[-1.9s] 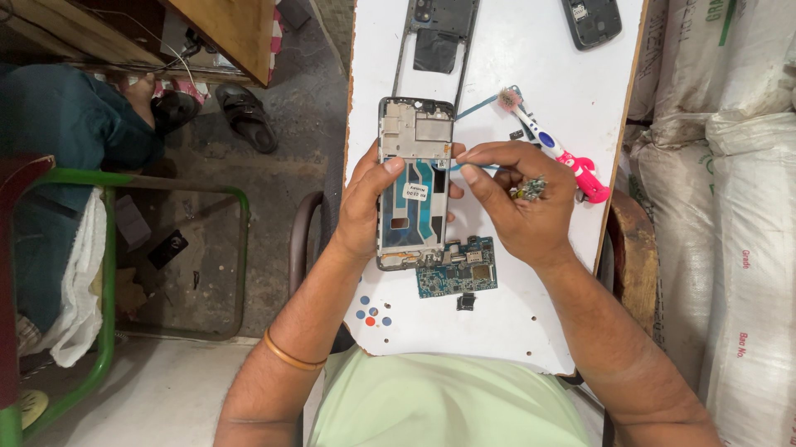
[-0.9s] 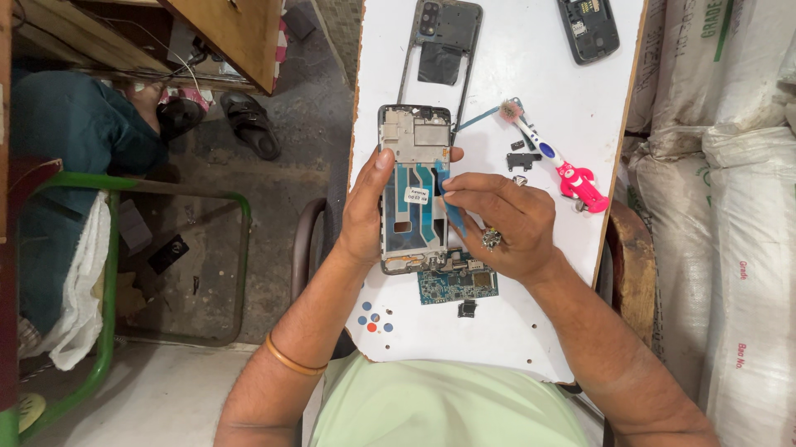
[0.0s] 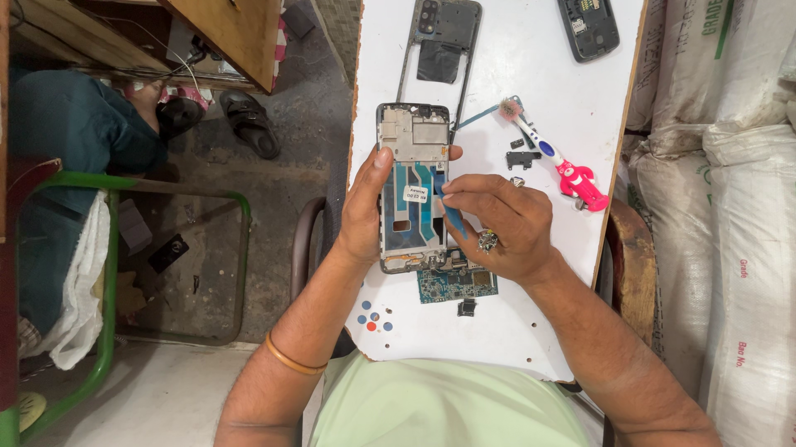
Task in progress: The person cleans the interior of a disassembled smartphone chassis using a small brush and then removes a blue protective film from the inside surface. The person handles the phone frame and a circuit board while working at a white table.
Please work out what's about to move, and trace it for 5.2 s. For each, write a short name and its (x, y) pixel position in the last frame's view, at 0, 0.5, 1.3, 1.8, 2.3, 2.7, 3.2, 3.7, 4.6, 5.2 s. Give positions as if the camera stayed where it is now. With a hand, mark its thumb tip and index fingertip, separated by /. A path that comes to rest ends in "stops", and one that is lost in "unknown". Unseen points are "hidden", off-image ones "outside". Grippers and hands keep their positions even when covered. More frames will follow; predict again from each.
blue protective film strip: (450, 209) (450, 208) (466, 206) (456, 207) (457, 208) (465, 200) (453, 203) stops
left hand: (381, 149)/(434, 137) (387, 152)/(433, 137) (409, 167)/(431, 132) (408, 166)/(429, 133) (414, 171)/(427, 135) (423, 182)/(378, 105) (424, 177)/(399, 114) (428, 173)/(400, 117) stops
right hand: (445, 208)/(451, 203) (447, 210)/(450, 201) (456, 200)/(465, 192) (449, 211)/(456, 200) (449, 213)/(456, 199) (460, 202)/(464, 193) (452, 208)/(457, 199) (450, 209)/(456, 203) stops

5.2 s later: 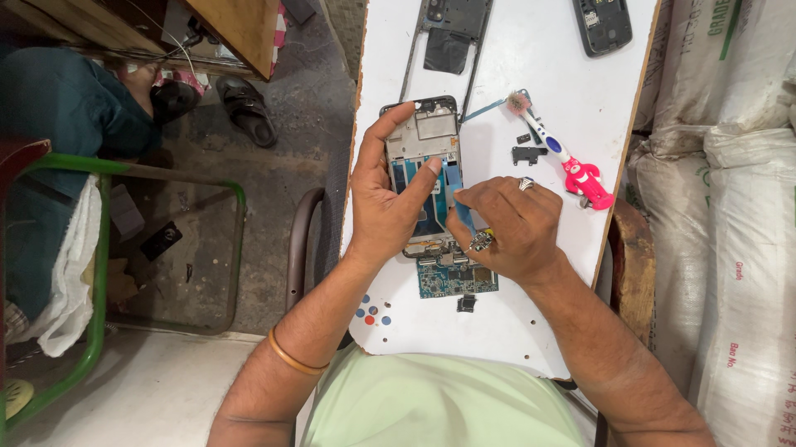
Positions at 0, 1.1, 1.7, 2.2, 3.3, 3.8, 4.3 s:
smartphone chassis: (423, 176) (404, 164) (386, 158) (395, 153) (419, 169) stops
blue protective film strip: (459, 199) (438, 181) (425, 171) (431, 160) (486, 158) (446, 170) (445, 169)
left hand: (436, 163)/(413, 110) (412, 149)/(375, 108) (391, 142)/(353, 103) (384, 148)/(359, 100) (418, 155)/(404, 103) (414, 151)/(396, 103) (417, 154)/(396, 104)
right hand: (453, 204)/(463, 200) (466, 186)/(464, 176) (442, 205)/(446, 175) (448, 189)/(450, 172) (491, 169)/(495, 162) (462, 201)/(463, 197) (462, 199)/(464, 198)

